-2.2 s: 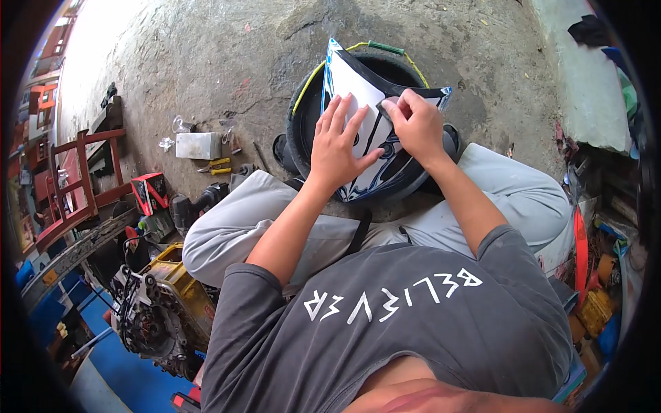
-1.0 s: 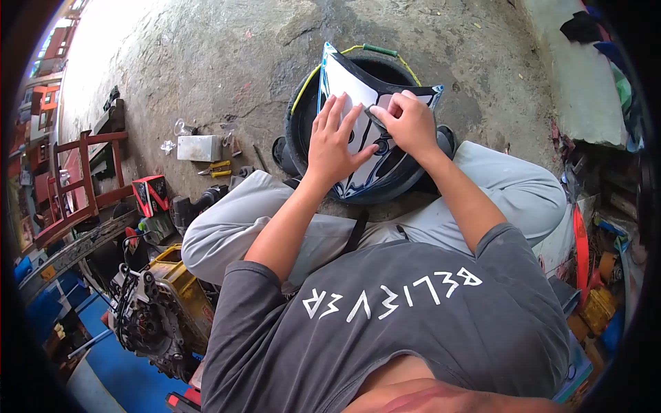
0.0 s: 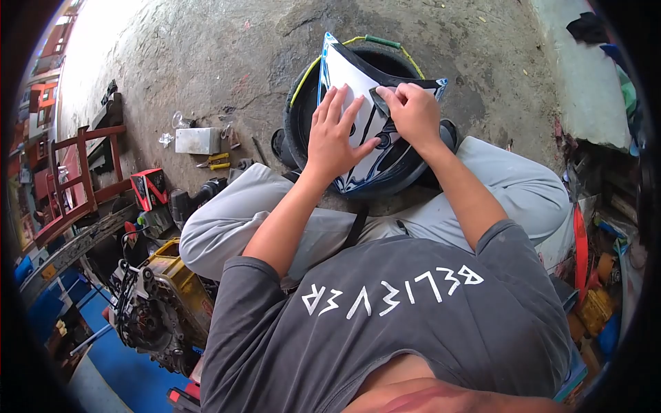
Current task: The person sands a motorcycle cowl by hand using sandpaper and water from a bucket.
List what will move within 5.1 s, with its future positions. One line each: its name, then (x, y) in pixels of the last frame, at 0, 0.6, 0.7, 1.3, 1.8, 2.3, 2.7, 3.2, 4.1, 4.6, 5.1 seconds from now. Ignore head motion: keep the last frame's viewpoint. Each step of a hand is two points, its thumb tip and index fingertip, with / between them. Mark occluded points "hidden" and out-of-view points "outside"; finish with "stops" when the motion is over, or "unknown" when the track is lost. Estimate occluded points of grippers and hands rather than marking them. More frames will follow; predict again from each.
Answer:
small gray sandpaper piece: (379, 100) (379, 105) (385, 96) (390, 93) (388, 82) (354, 63) (359, 71) (356, 67) (373, 81) (355, 64) (394, 81)
right hand: (378, 93)/(399, 107) (381, 93)/(402, 109) (387, 85)/(405, 105) (392, 81)/(410, 101) (382, 71)/(401, 67) (349, 53)/(367, 55) (353, 60)/(368, 67) (350, 57)/(366, 66) (363, 69)/(377, 73) (350, 56)/(366, 57) (386, 72)/(397, 71)

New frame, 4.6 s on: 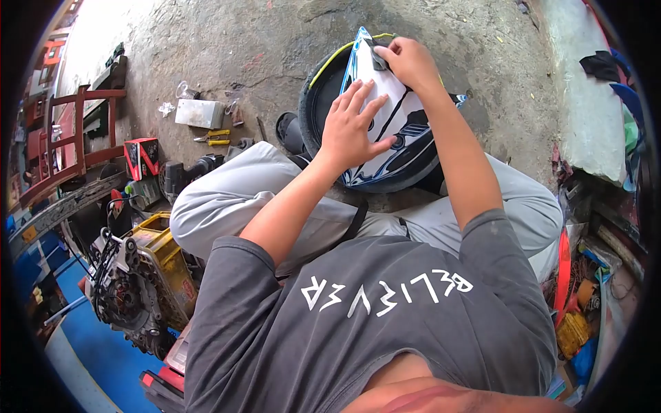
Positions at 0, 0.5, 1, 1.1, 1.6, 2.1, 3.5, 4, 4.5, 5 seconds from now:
small gray sandpaper piece: (379, 59) (414, 82) (383, 59) (403, 76) (405, 87) (435, 95) (412, 98) (449, 111) (386, 66) (401, 70)
right hand: (376, 49)/(391, 54) (409, 71)/(418, 73) (386, 52)/(396, 49) (403, 68)/(414, 60) (412, 79)/(426, 62) (437, 87)/(455, 73) (417, 93)/(438, 72) (448, 104)/(469, 90) (385, 58)/(412, 36) (402, 66)/(417, 45)

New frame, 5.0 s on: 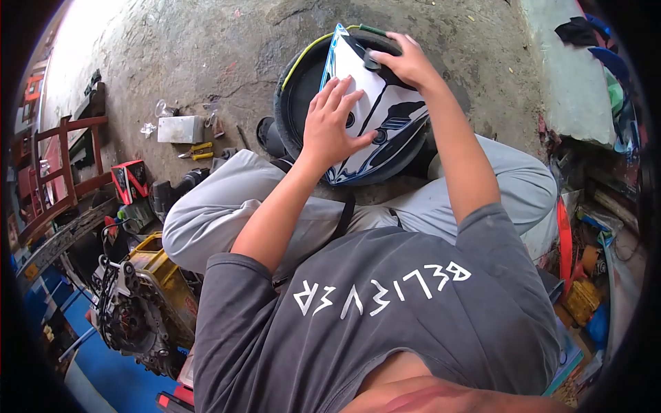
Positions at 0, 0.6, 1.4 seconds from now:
white, black and blue motorcycle cowl: (376, 107) (373, 108) (327, 122)
small gray sandpaper piece: (372, 60) (390, 78) (354, 97)
left hand: (370, 133)/(361, 92) (369, 134)/(361, 92) (345, 132)/(332, 84)
right hand: (372, 56)/(386, 33) (385, 71)/(391, 77) (353, 87)/(355, 102)

